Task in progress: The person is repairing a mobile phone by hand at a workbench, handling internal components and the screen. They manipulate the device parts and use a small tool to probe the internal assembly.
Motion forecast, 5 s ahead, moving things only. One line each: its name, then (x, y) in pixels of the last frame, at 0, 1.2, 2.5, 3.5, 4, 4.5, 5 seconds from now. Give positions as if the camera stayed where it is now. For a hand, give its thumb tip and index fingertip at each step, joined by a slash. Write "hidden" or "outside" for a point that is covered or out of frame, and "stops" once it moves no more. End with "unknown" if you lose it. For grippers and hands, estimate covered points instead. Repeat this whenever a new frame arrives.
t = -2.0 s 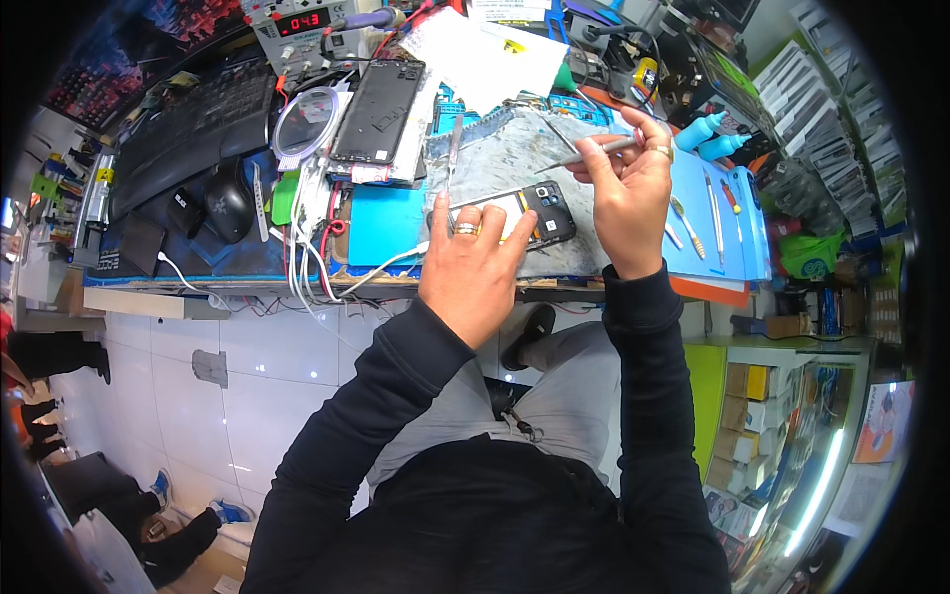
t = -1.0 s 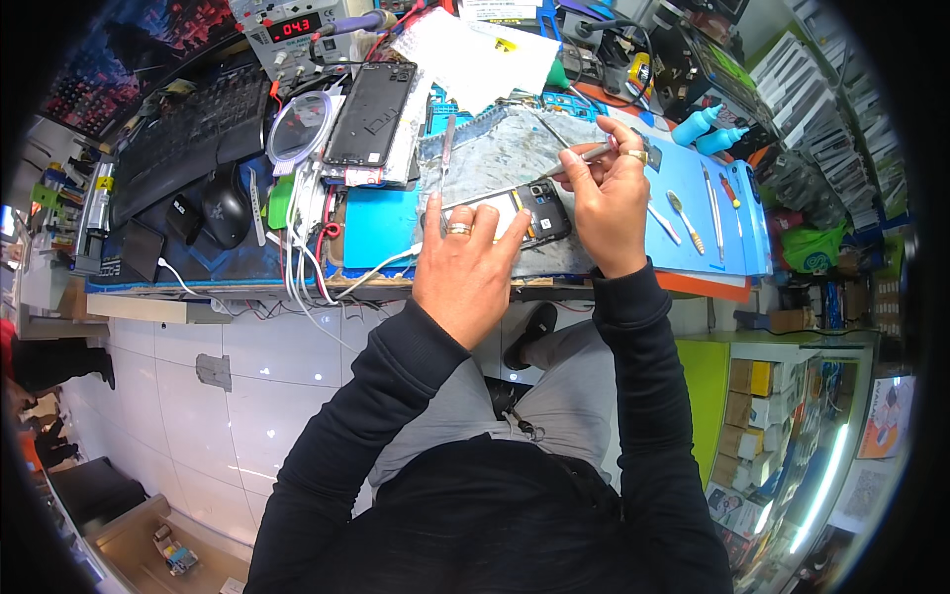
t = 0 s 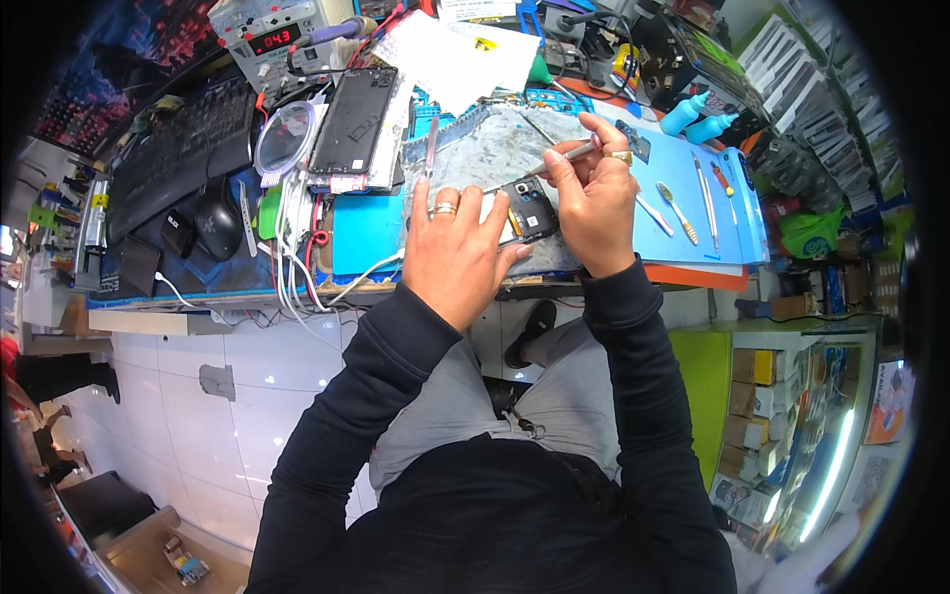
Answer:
black smartphone with open back: (505, 215) (504, 217) (493, 218) (496, 218) (498, 193) (474, 196) (469, 209)
white charging cable: (374, 269) (374, 269) (374, 269) (374, 269) (451, 360) (458, 348) (457, 346)
silver precision screwdriver: (568, 156) (538, 139) (715, 194) stops
small yellow-handled brush: (677, 214) (677, 214) (668, 185) (721, 181) (730, 199) stops
left hand: (522, 251)/(504, 198) (523, 247)/(508, 197) (479, 255)/(462, 217) (485, 259)/(468, 212) (487, 222)/(470, 203) (428, 174)/(493, 189) (412, 180)/(489, 203)
right hand: (552, 155)/(576, 120) (531, 146)/(537, 91) (675, 212)/(670, 195) (716, 196)/(721, 190) (692, 236)/(708, 228) (619, 339)/(627, 332) (585, 362)/(603, 345)

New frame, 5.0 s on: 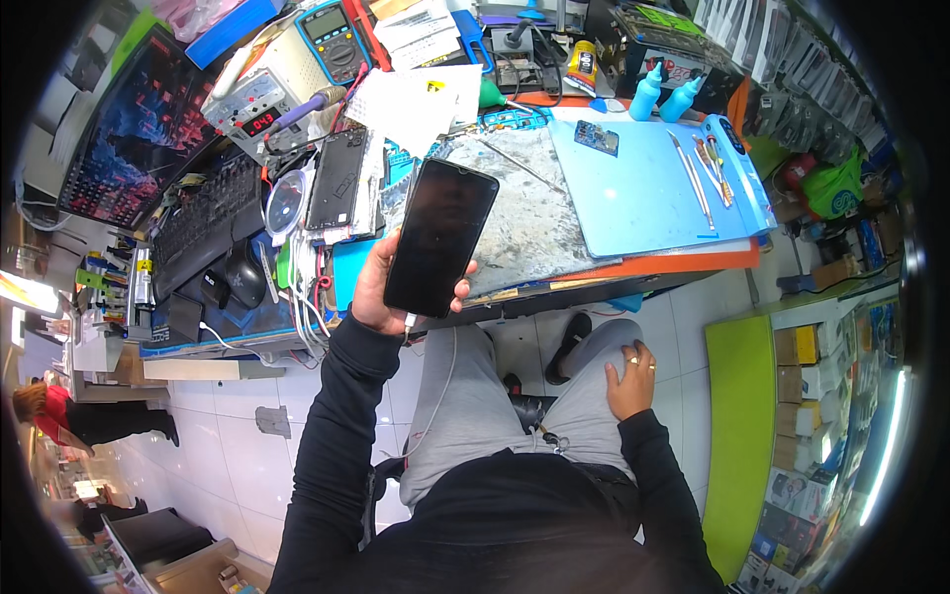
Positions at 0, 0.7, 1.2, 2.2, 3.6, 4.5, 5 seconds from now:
black smartphone with open back: (441, 239) (441, 241) (446, 242) (454, 243) (453, 206) (482, 199) (499, 181)
white charging cable: (451, 364) (446, 363) (440, 364) (436, 363) (434, 318) (454, 305) (472, 281)
left hand: (385, 224)/(459, 231) (391, 225)/(461, 233) (404, 228)/(464, 236) (407, 236)/(470, 240) (410, 198)/(469, 194) (441, 181)/(496, 189) (465, 166)/(514, 170)
right hand: (609, 368)/(626, 349) (485, 177)/(488, 172) (485, 165)/(489, 172) (492, 190)/(490, 172) (562, 174)/(552, 170) (599, 161)/(593, 149) (623, 149)/(618, 134)

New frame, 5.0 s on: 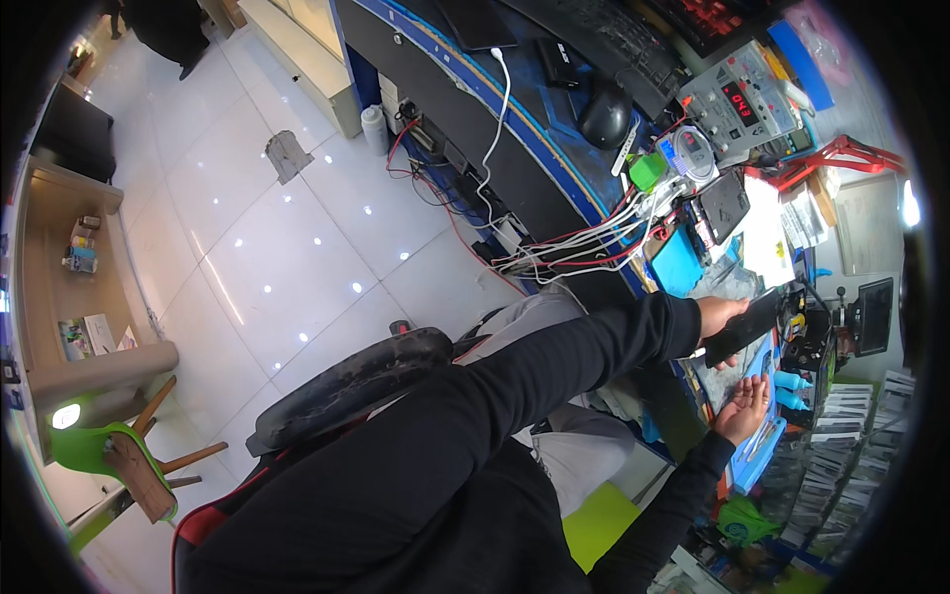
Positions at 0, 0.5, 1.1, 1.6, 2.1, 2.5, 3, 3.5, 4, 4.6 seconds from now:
black smartphone with open back: (741, 327) (742, 316) (739, 313) (737, 314) (737, 316) (736, 315) (738, 315) (746, 266) (738, 267) (732, 248)
white charging cable: (693, 353) (646, 341) (630, 327) (629, 327) (630, 328) (629, 328) (631, 330) (624, 276) (618, 278) (575, 272)
flat metal pry tool: hidden hidden hidden hidden hidden hidden hidden (721, 269) (730, 270) (741, 392)
left hand: (745, 300)/(748, 333) (738, 275)/(744, 319) (733, 269)/(736, 307) (730, 273)/(736, 308) (729, 274)/(737, 311) (729, 274)/(735, 310) (731, 271)/(735, 310) (734, 264)/(734, 255) (728, 266)/(728, 258) (727, 245)/(725, 221)

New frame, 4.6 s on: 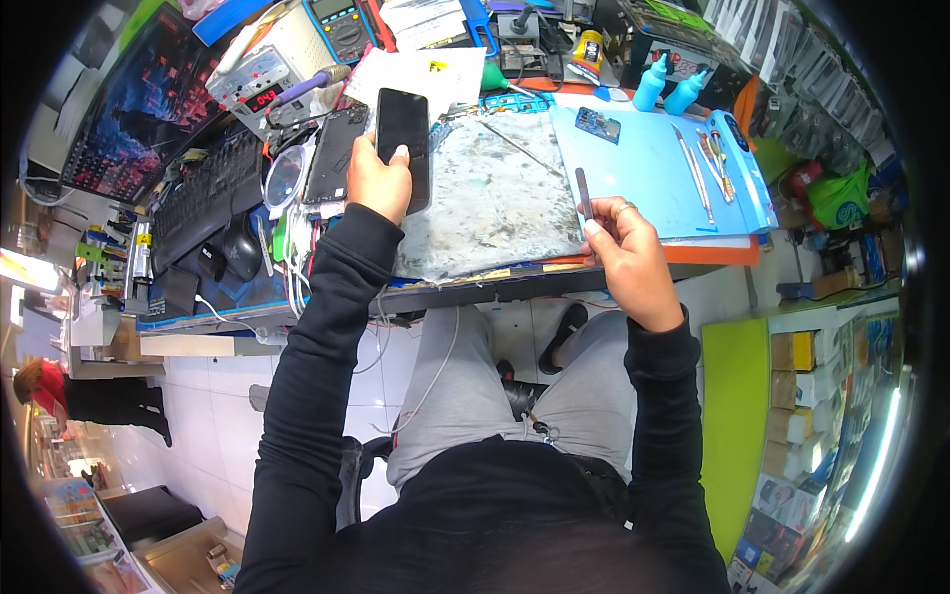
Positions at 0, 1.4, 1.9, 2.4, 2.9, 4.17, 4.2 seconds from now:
white charging cable: (382, 307) hidden (397, 256) stops
thin metal tweezers: (522, 148) (522, 148) (522, 148) (505, 132) (530, 149) (733, 159) (731, 159)
left hand: (403, 148)/(384, 137) (452, 224)/(430, 179) (414, 401)/(405, 382) (461, 396)/(453, 374) (401, 395)/(400, 384) (457, 403)/(448, 394) (455, 403)/(446, 395)
right hand: (589, 226)/(581, 213) (691, 177)/(705, 176) (703, 166)/(707, 160) (541, 148)/(536, 141) (560, 176)/(551, 168) (747, 173)/(756, 170) (745, 173)/(754, 170)

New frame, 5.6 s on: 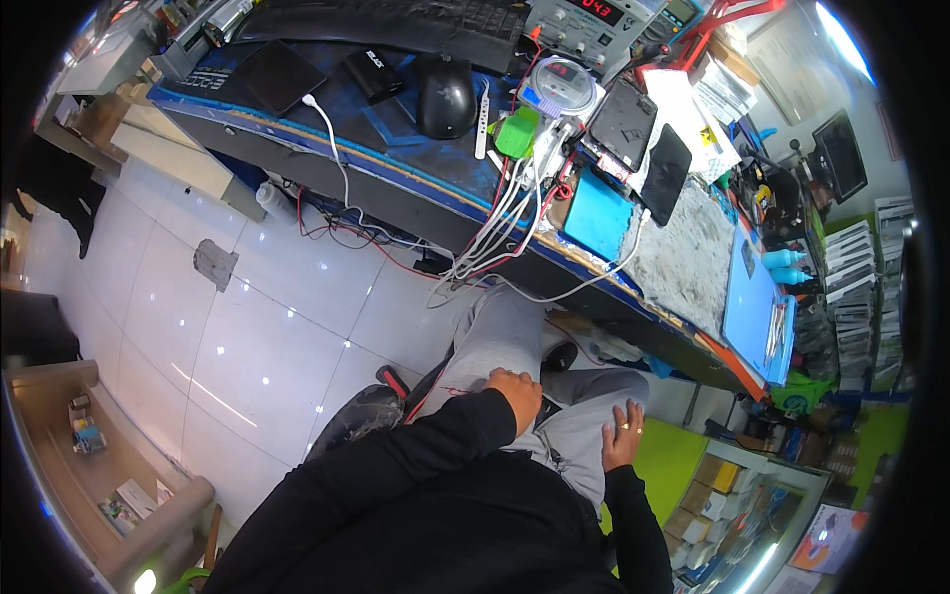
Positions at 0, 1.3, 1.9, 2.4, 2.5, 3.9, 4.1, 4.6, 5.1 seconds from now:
left hand: (527, 414)/(522, 394) (519, 405)/(508, 383) (517, 409)/(510, 386) (517, 409)/(510, 387) (517, 409)/(510, 387) (576, 393)/(572, 383) (589, 374)/(583, 370) (518, 391)/(492, 387) (517, 390)/(495, 384)
right hand: (607, 428)/(616, 412) (600, 418)/(606, 406) (601, 417)/(607, 407) (601, 417)/(608, 407) (601, 417)/(608, 407) (758, 331)/(766, 335) (777, 276)/(788, 284) (778, 271)/(778, 276) (763, 291)/(761, 293)

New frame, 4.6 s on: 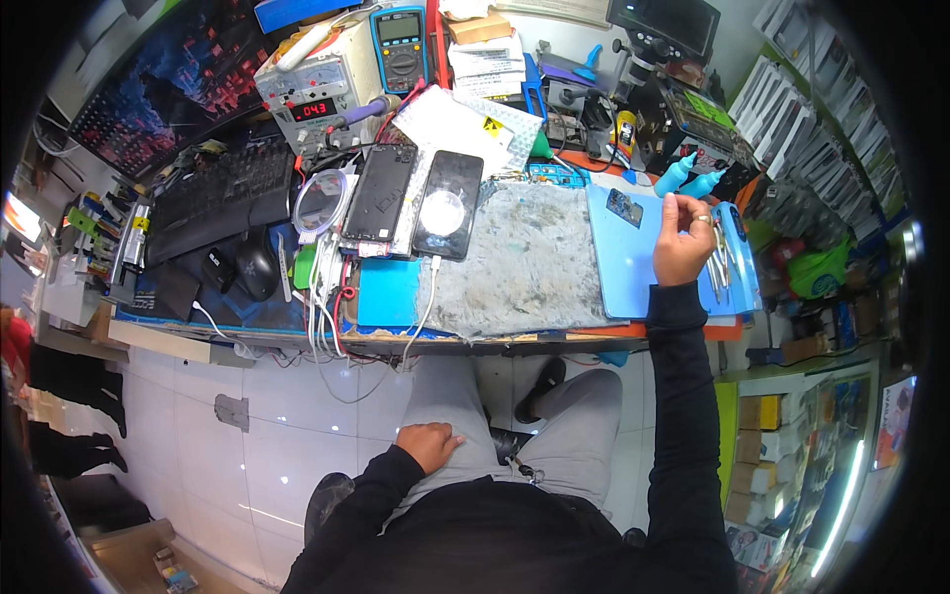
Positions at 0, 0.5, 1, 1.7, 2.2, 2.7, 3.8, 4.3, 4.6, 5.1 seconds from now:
left hand: (463, 440)/(443, 443) (465, 438)/(448, 439) (465, 434)/(448, 435) (467, 433)/(453, 434) (272, 33)/(270, 26) outside outside unknown
right hand: (668, 195)/(673, 200) (680, 221)/(682, 223) (668, 221)/(672, 221) (675, 217)/(677, 219) (673, 226)/(677, 226) (667, 232)/(672, 232) (414, 107)/(400, 93) outside outside (592, 236)/(593, 207)

